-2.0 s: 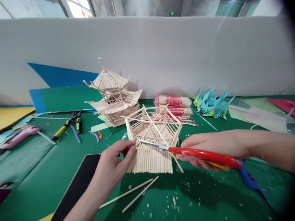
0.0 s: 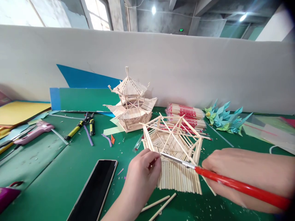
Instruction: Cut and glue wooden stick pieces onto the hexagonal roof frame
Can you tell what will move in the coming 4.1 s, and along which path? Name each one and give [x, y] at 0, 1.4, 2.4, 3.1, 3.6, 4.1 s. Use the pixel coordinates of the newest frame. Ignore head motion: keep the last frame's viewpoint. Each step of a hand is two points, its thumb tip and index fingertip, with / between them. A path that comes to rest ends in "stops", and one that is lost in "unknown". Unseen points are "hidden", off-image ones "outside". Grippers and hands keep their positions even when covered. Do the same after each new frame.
red and yellow handled scissors: hidden hidden [212, 181] [213, 179] [214, 178] [218, 178]

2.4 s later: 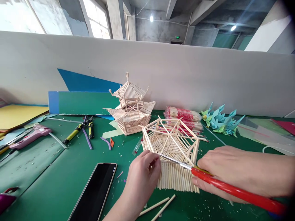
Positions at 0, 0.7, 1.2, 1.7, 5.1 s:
red and yellow handled scissors: [207, 178] [209, 176] [209, 175] [213, 175] hidden

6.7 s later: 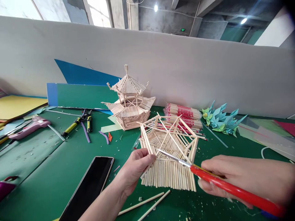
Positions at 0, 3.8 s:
red and yellow handled scissors: [205, 175] [238, 177]
hexagonal wooden stick roof frame: [169, 151] [175, 156]
left hand: [160, 155]/[160, 159] [188, 172]/[185, 184]
right hand: [201, 181]/[219, 194] [234, 174]/[233, 172]

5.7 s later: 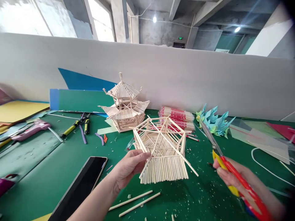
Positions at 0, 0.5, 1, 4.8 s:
red and yellow handled scissors: hidden [212, 174] [212, 176] [209, 201]
hexagonal wooden stick roof frame: [161, 149] [166, 150] [167, 149] [160, 155]
left hand: [152, 152]/[148, 162] [154, 170]/[151, 157] [152, 163]/[153, 158] [144, 147]/[141, 158]

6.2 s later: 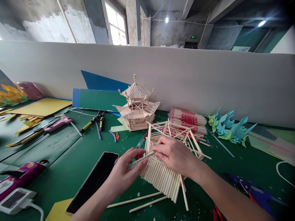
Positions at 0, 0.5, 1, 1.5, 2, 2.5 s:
left hand: [147, 159]/[148, 156] [148, 160]/[153, 155] [147, 159]/[153, 157] [125, 174]/[129, 164] [153, 217]/[159, 214] [143, 211]/[147, 214]
right hand: [157, 152]/[153, 154] [155, 151]/[154, 153] [155, 151]/[154, 155] [202, 150]/[199, 151] [200, 201]/[195, 195] [193, 203]/[190, 199]

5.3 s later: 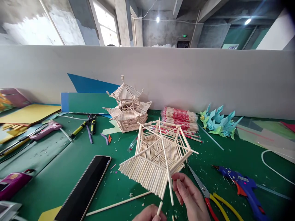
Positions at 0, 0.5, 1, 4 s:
short wooden stick: hidden hidden [124, 184] outside
right hand: [178, 179]/[172, 180] [180, 172]/[174, 180] [176, 178]/[169, 169] [180, 205]/[176, 205]

